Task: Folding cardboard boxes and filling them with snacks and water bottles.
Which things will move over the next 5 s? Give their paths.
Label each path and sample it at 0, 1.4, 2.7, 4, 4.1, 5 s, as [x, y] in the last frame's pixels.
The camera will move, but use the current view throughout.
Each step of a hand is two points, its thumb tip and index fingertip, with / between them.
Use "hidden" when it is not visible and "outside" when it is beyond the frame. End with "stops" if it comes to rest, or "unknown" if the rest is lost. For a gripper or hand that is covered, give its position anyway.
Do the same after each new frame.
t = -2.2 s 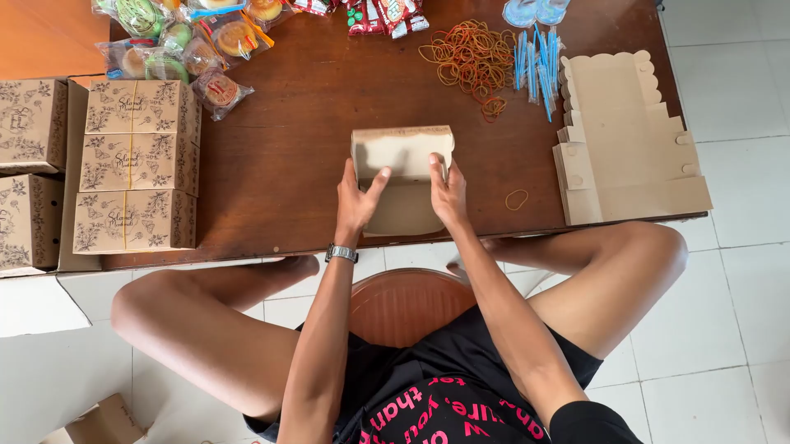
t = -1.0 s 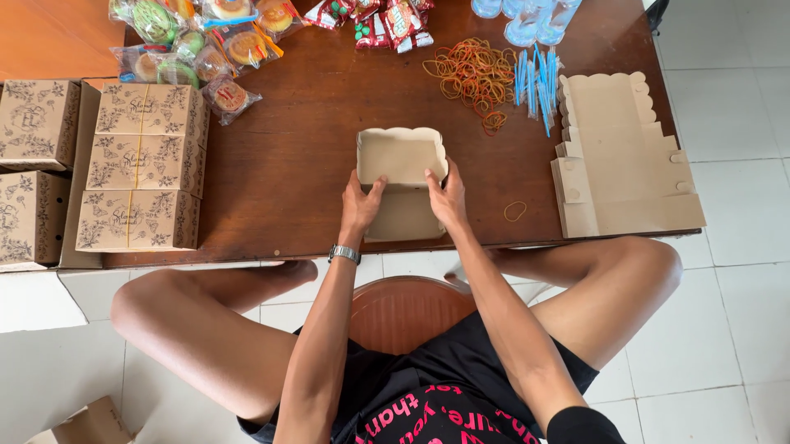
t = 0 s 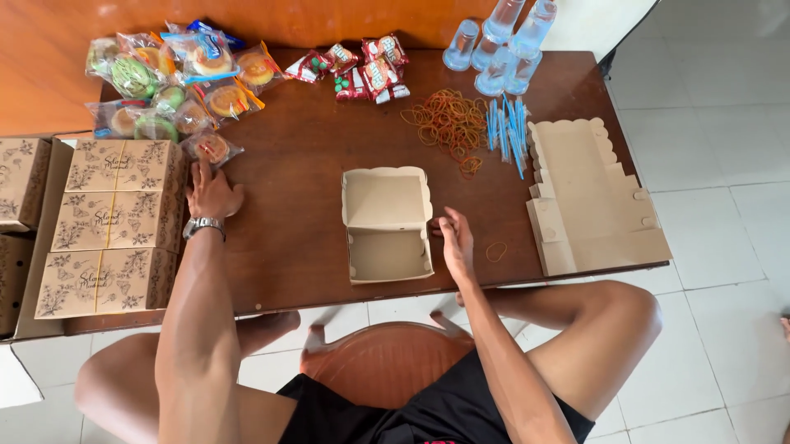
round pastry in clear wrapper: [212, 148] [353, 229] [384, 242] [374, 247] [377, 246] [383, 251]
left hand: [243, 186]/[223, 170] [357, 251]/[356, 205] [362, 265]/[349, 233] [376, 272]/[356, 229] [375, 270]/[354, 229] [335, 212]/[328, 195]
right hand: [443, 218]/[446, 207] [405, 221]/[409, 210] [399, 249]/[404, 238] [377, 264]/[374, 235] [376, 260]/[378, 228] [458, 219]/[457, 216]

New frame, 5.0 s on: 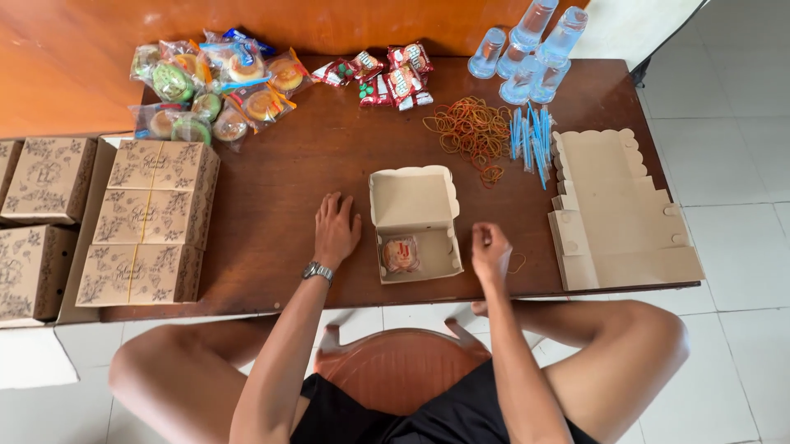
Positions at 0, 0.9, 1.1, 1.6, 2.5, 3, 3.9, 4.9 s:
red Pilus snack packet: [333, 73] [333, 73] [348, 62] [404, 192] [402, 247] [400, 250] [403, 253] [404, 257]
left hand: [355, 216]/[350, 199] [355, 123]/[345, 90] [352, 86]/[354, 67] [380, 202]/[394, 151] [393, 275]/[375, 239] [390, 277]/[376, 236] [399, 268]/[382, 234] [400, 248]/[362, 228]
right hand: [478, 229]/[477, 226] [464, 234]/[462, 235] [464, 235]/[462, 236] [442, 203]/[441, 184] [411, 242]/[421, 215] [411, 251]/[401, 235] [401, 265]/[419, 256] [492, 160]/[497, 159]

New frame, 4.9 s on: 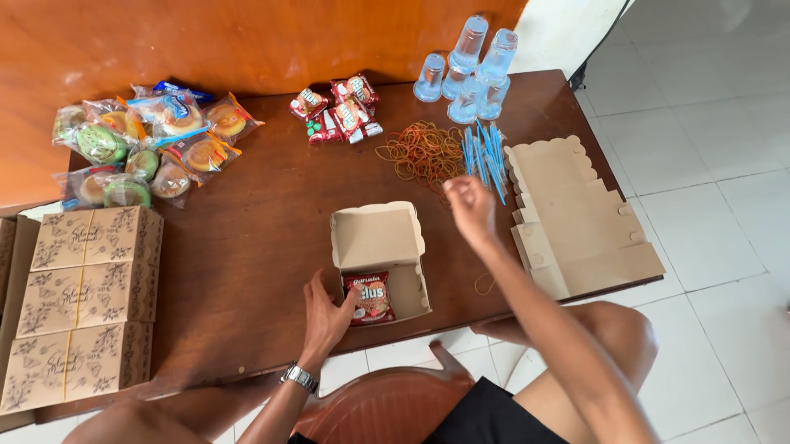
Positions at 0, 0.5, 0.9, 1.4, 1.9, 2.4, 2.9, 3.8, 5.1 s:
clear plastic water cup: [499, 55] [499, 55] [499, 55] [499, 64] [525, 64] [437, 261] [402, 291] stops
left hand: [362, 290]/[322, 272] [365, 291]/[326, 273] [368, 295]/[328, 272] [371, 295]/[330, 272] [372, 291]/[331, 268] [362, 296]/[326, 258] [391, 325]/[381, 306] [377, 326]/[377, 306] [379, 327]/[381, 307]
right hand: [444, 185]/[449, 183] [494, 111]/[512, 83] [491, 87]/[502, 37] [507, 67]/[499, 47] [535, 53]/[526, 32] [442, 251]/[454, 219] [397, 278]/[394, 263] [398, 289]/[402, 276] [413, 310]/[409, 301]

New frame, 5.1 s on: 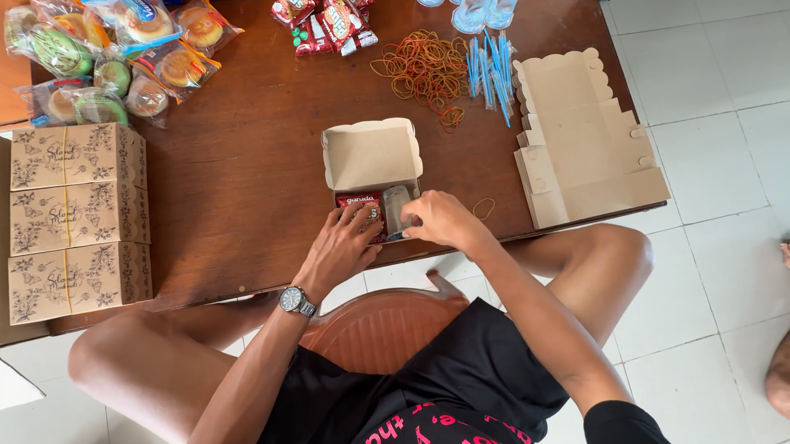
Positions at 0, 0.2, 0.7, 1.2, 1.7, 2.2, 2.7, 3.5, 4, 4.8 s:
blue wrapped straw: hidden hidden hidden hidden hidden [503, 73] [371, 213] [374, 207] stops
left hand: [376, 250]/[378, 230] [375, 250]/[369, 236] [373, 248]/[367, 232] [369, 251]/[365, 234] [370, 249]/[367, 231] [370, 244]/[370, 226] [338, 223]/[336, 214] [347, 218]/[346, 213] [339, 199]/[324, 189] [340, 195]/[319, 162]
right hand: [410, 234]/[406, 226] [409, 233]/[406, 225] [445, 144]/[447, 140] [478, 97]/[480, 93] [482, 98]/[483, 96] [513, 84]/[508, 78] [405, 210]/[397, 212] [407, 208]/[405, 208] [421, 170]/[426, 161] [424, 174]/[430, 150]

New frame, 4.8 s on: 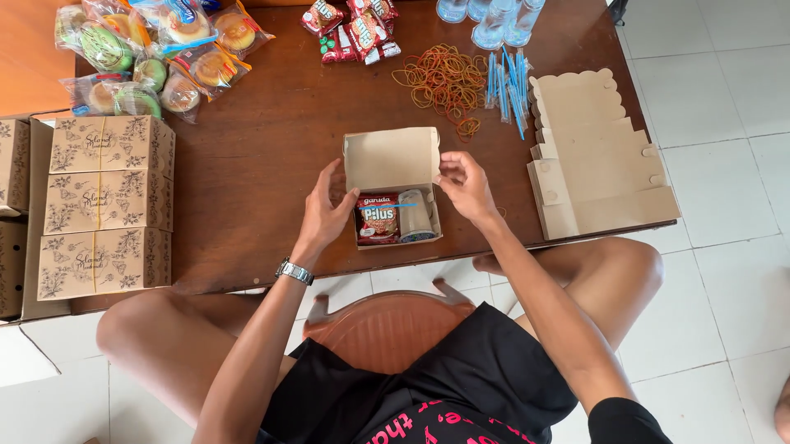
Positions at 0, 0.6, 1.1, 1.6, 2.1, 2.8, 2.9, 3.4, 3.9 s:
floral cardboard snack box: [394, 189] [397, 202] [398, 213] stops
left hand: [356, 192]/[337, 161] [348, 206]/[347, 181] [344, 199]/[356, 198] [355, 223]/[354, 206] [353, 232]/[355, 208] [354, 234]/[350, 210] [357, 235]/[355, 210] [367, 214]/[338, 187] [369, 220]/[350, 189]
right hand: [437, 178]/[444, 156] [442, 193]/[439, 159] [462, 209]/[435, 189] [446, 216]/[431, 205] [441, 224]/[434, 208] [436, 229]/[430, 211] [436, 228]/[430, 211] [421, 196]/[433, 171] [401, 213]/[426, 172]

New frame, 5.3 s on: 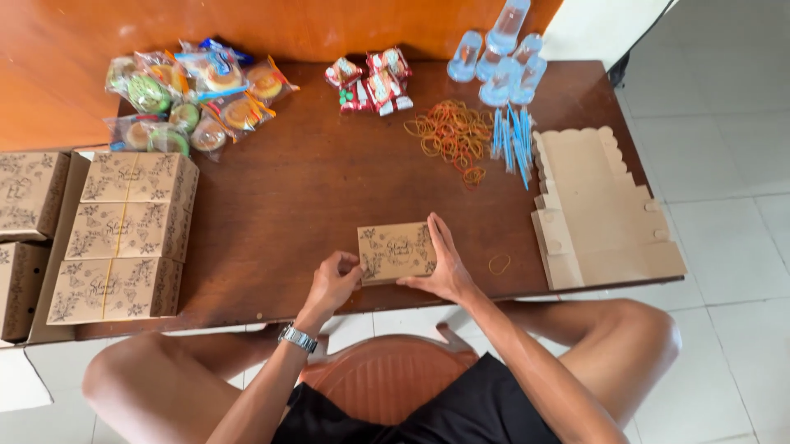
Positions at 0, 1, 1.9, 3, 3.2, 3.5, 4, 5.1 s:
yellow rubber band: [499, 263] [499, 263] [461, 246] [407, 268] hidden hidden hidden hidden
left hand: [363, 269]/[357, 262] [404, 280]/[409, 247] [409, 266]/[403, 244] [401, 246]/[401, 235] [417, 254]/[416, 240] [379, 236]/[356, 211] [390, 242]/[357, 227] [371, 241]/[351, 210]
right hand: [401, 285]/[430, 214] [483, 238]/[481, 228] [466, 233]/[470, 225] [407, 293]/[401, 285] [426, 266]/[411, 246] [439, 248]/[449, 225] [425, 251]/[444, 233] [434, 237]/[441, 226]

